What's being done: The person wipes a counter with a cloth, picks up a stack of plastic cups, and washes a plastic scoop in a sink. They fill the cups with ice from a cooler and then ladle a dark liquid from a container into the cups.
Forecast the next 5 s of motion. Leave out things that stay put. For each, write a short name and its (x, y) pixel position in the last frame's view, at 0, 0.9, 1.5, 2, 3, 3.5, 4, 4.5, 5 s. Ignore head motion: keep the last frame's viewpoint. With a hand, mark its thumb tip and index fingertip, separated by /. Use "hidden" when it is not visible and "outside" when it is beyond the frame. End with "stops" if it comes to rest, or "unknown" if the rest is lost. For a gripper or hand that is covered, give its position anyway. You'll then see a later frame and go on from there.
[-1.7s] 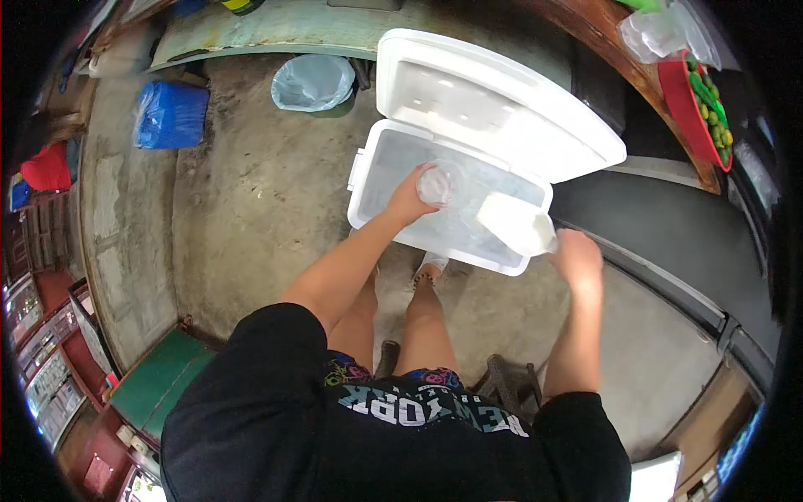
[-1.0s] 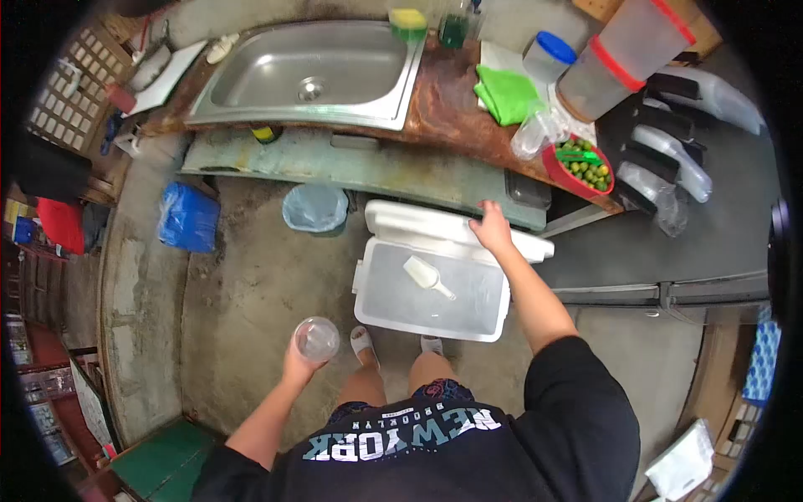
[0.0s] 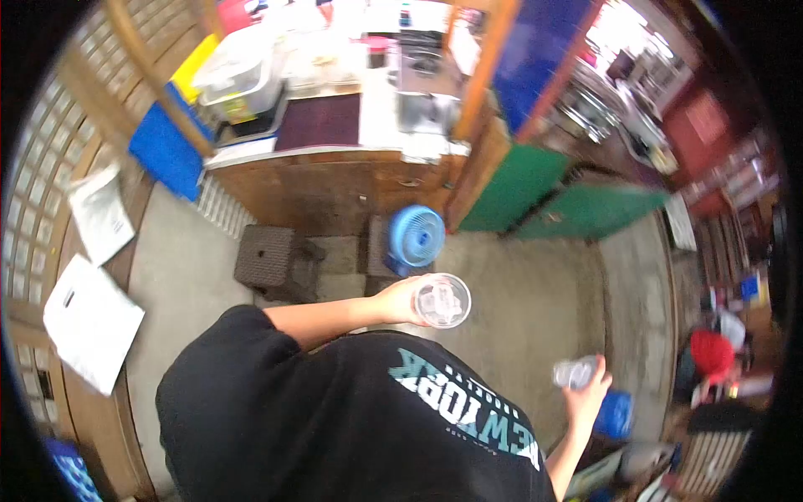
clear plastic cup: (439, 301) (191, 242) (183, 184) (168, 205) (158, 225) (154, 219) (148, 193) (152, 96) (180, 57)
clear plastic cup: (576, 373) (311, 104) stops
translucent hinged drink container lid: (238, 60) (238, 60) (224, 25) (223, 15) stops
translucent plastic ladle: hidden hidden hidden (260, 58) hidden hidden (221, 77) (222, 74) (218, 49)
left hand: (432, 328)/(447, 284) (211, 243)/(183, 238) (193, 186)/(170, 187) (180, 204)/(159, 206) (173, 222)/(149, 225) (168, 216)/(145, 220) (159, 192)/(140, 195) (163, 96)/(147, 93) (186, 55)/(173, 57)
right hand: (567, 385)/(603, 356) (304, 111)/(306, 79) (241, 6)/(237, 3) (258, 48)/(262, 41) (239, 67)/(243, 65) (241, 65)/(245, 63) (222, 74)/(225, 77) (217, 59)/(220, 66) (218, 13)/(224, 19)

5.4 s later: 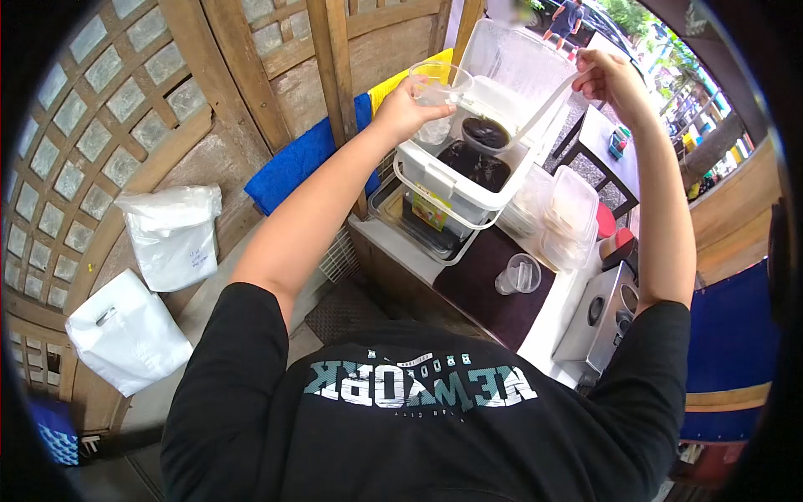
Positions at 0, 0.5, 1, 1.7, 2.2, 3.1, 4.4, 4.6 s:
clear plastic cup: (437, 100) (449, 105) (467, 116) (455, 99) (435, 94) (433, 100) (469, 119) (470, 119)
translucent plastic ladle: (517, 129) (544, 83) (530, 79) (519, 73) (487, 166) (502, 140) (526, 81) (528, 81)
left hand: (452, 111)/(424, 83) (467, 118)/(438, 89) (486, 129)/(455, 98) (475, 106)/(447, 87) (458, 102)/(426, 79) (451, 107)/(417, 83) (485, 130)/(457, 104) (485, 129)/(458, 104)
right hand: (584, 49)/(579, 68) (624, 2)/(619, 13) (582, 4)/(582, 27) (559, 139)/(563, 135) (489, 140)/(495, 148) (558, 68)/(554, 84) outside/(591, 11) outside/(590, 17)

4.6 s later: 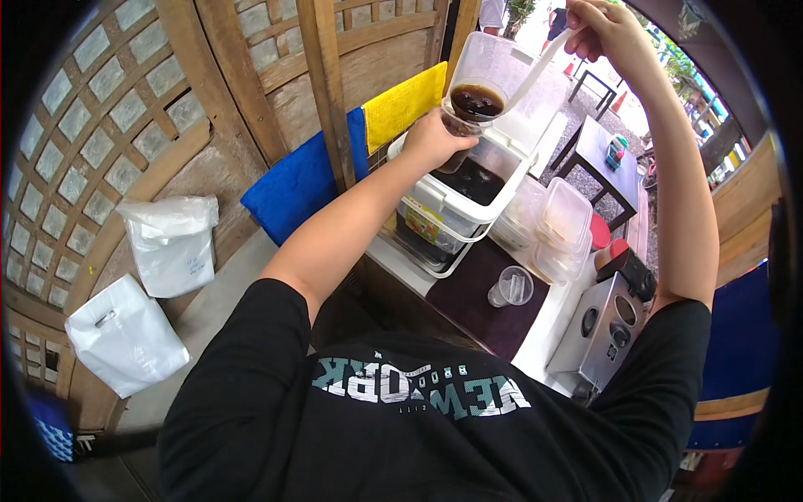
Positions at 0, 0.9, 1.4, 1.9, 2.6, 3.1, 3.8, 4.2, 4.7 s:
clear plastic cup: (459, 133) (461, 128) (460, 121) (465, 142) (524, 310) (528, 320) (531, 329) stops
clear plastic cup: (512, 287) (512, 287) (512, 287) (512, 287) (512, 287) (512, 287) (512, 287) (514, 288) (477, 285)
translucent plastic ladle: (512, 94) (514, 83) (527, 73) (505, 157) (487, 181) (485, 162) (463, 170) (449, 175) (467, 168)
left hand: (475, 143)/(449, 118) (479, 136)/(452, 110) (477, 129)/(452, 103) (482, 159)/(458, 126) (515, 335)/(525, 290) unknown
right hand: (576, 3)/(574, 27) (569, 67)/(574, 86) (628, 73)/(611, 84) (542, 88)/(539, 105) (490, 160)/(493, 164) (483, 160)/(487, 157) (454, 177)/(454, 177) (453, 158)/(455, 168) (492, 121)/(489, 134)

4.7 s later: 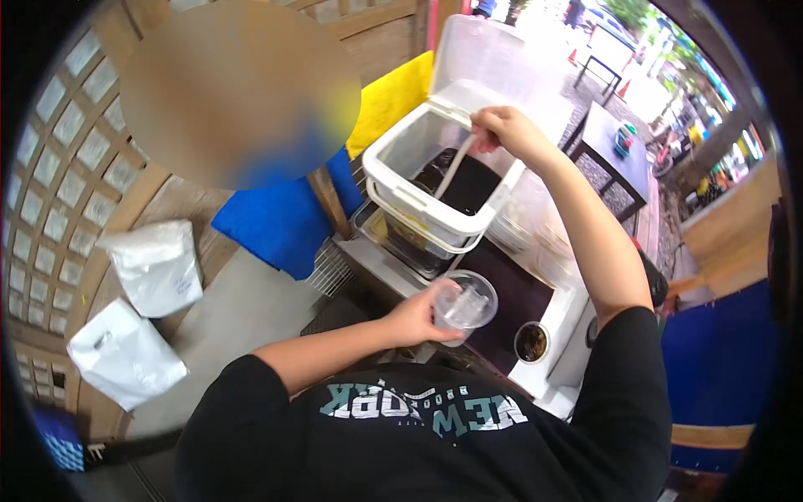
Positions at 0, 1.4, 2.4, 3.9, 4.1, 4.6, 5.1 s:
clear plastic cup: (463, 305) (410, 120) (439, 142) (356, 124) (330, 135) (325, 144) (369, 122)
translucent plastic ladle: (449, 173) (519, 86) (502, 93) (466, 178) (463, 192) (452, 181) (476, 152)
left hand: (460, 341)/(460, 289) (426, 133)/(395, 105) (462, 151)/(428, 117) (377, 139)/(346, 102) (355, 153)/(326, 112) (347, 159)/(319, 120) (392, 134)/(358, 104)
right hand: (476, 117)/(473, 132) outside outside (482, 110)/(483, 124) (445, 167)/(455, 168) (459, 139)/(459, 152) (540, 52)/(534, 69)

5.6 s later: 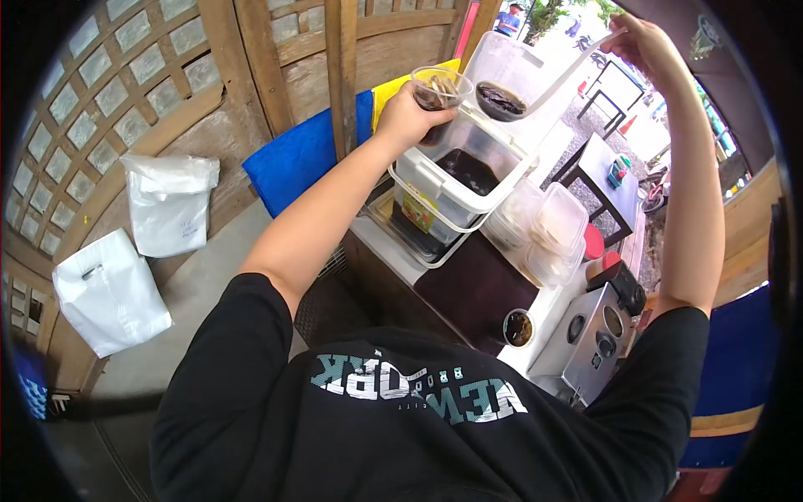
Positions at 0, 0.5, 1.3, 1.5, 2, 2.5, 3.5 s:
clear plastic cup: (438, 104) (457, 121) (465, 119) (464, 115) (455, 102) (423, 106) (295, 221)
translucent plastic ladle: (537, 95) (530, 75) (525, 78) (521, 73) (527, 63) (502, 118) (506, 173)
left hand: (456, 115)/(428, 91) (473, 133)/(448, 109) (481, 131)/(456, 107) (480, 127)/(457, 101) (471, 117)/(443, 90) (443, 126)/(421, 90) (322, 250)/(291, 210)
right hand: (614, 15)/(607, 26) outside/(592, 6) outside/(576, 23) (561, 3)/(574, 35) (629, 5)/(621, 18) (549, 49)/(546, 64) (520, 155)/(521, 151)

